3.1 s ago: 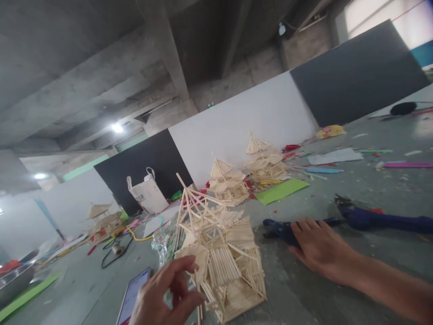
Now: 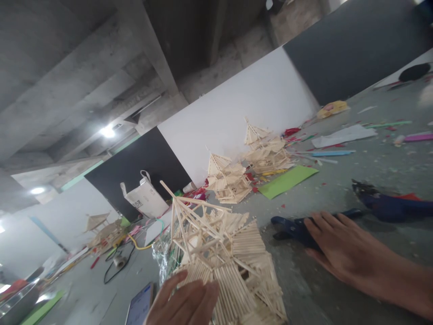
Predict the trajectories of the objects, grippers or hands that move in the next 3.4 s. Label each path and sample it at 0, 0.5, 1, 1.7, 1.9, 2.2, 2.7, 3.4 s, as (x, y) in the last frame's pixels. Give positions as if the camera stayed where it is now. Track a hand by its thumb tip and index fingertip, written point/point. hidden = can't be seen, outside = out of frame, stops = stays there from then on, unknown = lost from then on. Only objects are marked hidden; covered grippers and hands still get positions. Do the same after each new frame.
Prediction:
right hand: (313, 240)/(307, 223) (310, 241)/(306, 224) (310, 244)/(311, 227) (309, 245)/(313, 231) (310, 245)/(314, 233) (310, 247)/(313, 231) (310, 247)/(310, 228) (309, 243)/(307, 224)

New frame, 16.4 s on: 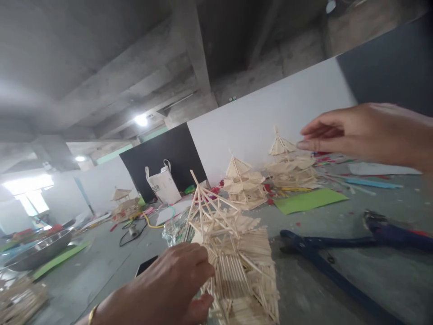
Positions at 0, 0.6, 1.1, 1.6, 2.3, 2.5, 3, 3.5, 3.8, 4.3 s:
left hand: (202, 299)/(206, 295) (203, 301)/(207, 297) (209, 296)/(210, 295) (208, 303)/(207, 298) (208, 297)/(206, 299) (208, 299)/(206, 298) (210, 300)/(208, 294) (212, 296)/(205, 299) (211, 300)/(207, 298) (216, 296)/(207, 299)

